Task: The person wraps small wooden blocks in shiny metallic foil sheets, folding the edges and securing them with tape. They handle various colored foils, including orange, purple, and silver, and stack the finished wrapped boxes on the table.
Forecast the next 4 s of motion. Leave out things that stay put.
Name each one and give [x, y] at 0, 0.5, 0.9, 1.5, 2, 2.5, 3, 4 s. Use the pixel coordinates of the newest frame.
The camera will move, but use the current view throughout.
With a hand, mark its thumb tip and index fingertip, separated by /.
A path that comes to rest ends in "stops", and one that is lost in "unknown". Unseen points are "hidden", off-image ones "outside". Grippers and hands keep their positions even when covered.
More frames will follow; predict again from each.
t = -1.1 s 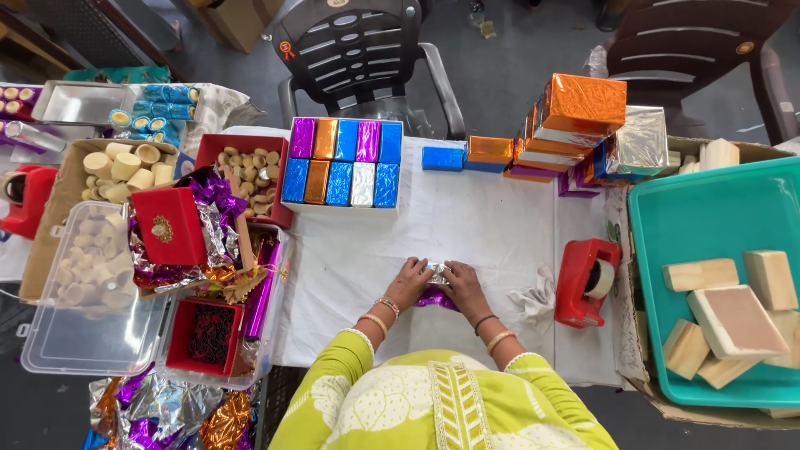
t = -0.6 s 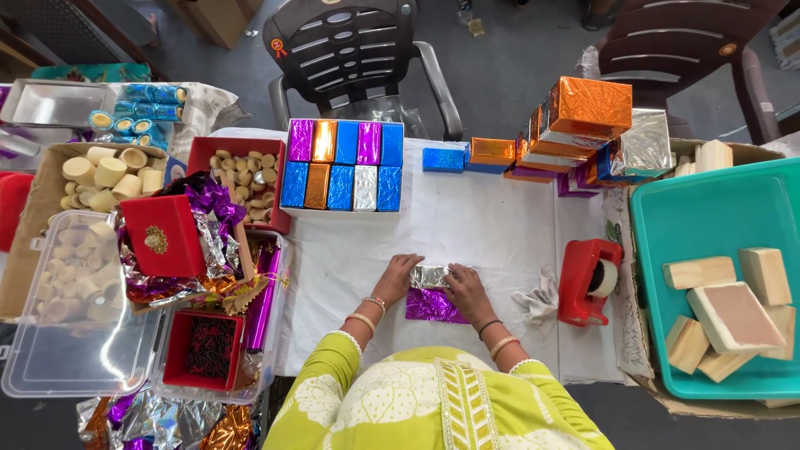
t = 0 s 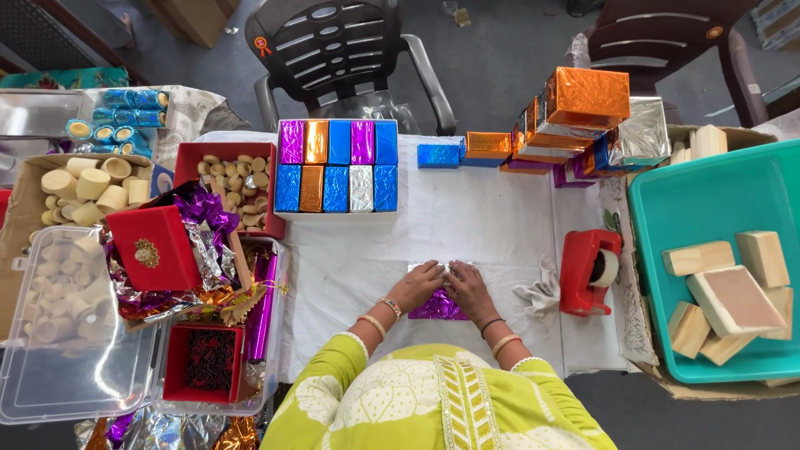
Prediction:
purple and silver foil sheet: [439, 292] [442, 288] [441, 287] [445, 271] stops
left hand: [432, 284]/[441, 276] [432, 287]/[438, 282] [432, 289]/[438, 283] [436, 292]/[438, 281] [434, 284]/[438, 277] [433, 272]/[433, 267] [429, 264]/[432, 259] [433, 276]/[438, 272]
right hand: [448, 286]/[447, 272] [454, 314]/[456, 291] [453, 311]/[448, 301] [454, 280]/[453, 273] [454, 278]/[454, 273] [452, 269]/[453, 263] stops

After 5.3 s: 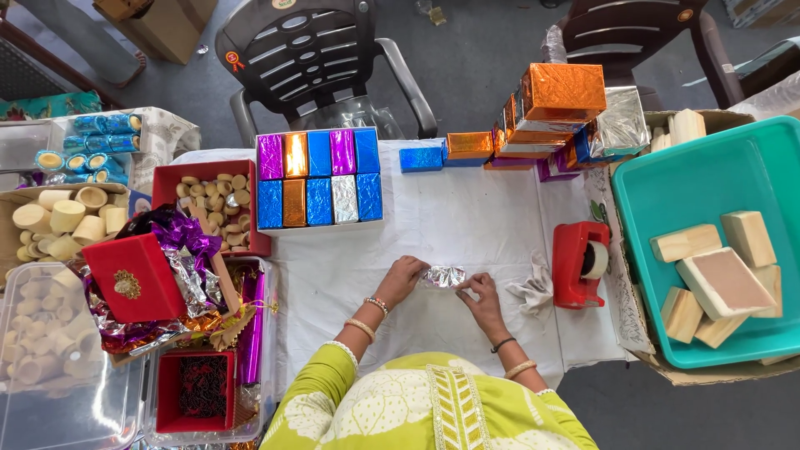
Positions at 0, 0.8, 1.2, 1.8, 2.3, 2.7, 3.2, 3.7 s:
purple and silver foil sheet: [442, 276] [432, 293] [429, 274] [429, 257] [428, 259] stops
left hand: [417, 272]/[426, 265] [418, 263]/[420, 259] [421, 285]/[427, 279] [424, 288]/[427, 271] [414, 269]/[417, 258] [424, 296]/[433, 279] [420, 294]/[432, 280] [419, 290]/[431, 276]
right hand: [457, 294]/[458, 286] [459, 297]/[460, 288] [433, 329]/[437, 308] [440, 269]/[439, 264] [437, 266]/[435, 258] [437, 268]/[435, 262] [457, 273]/[457, 264] [468, 274]/[467, 267]

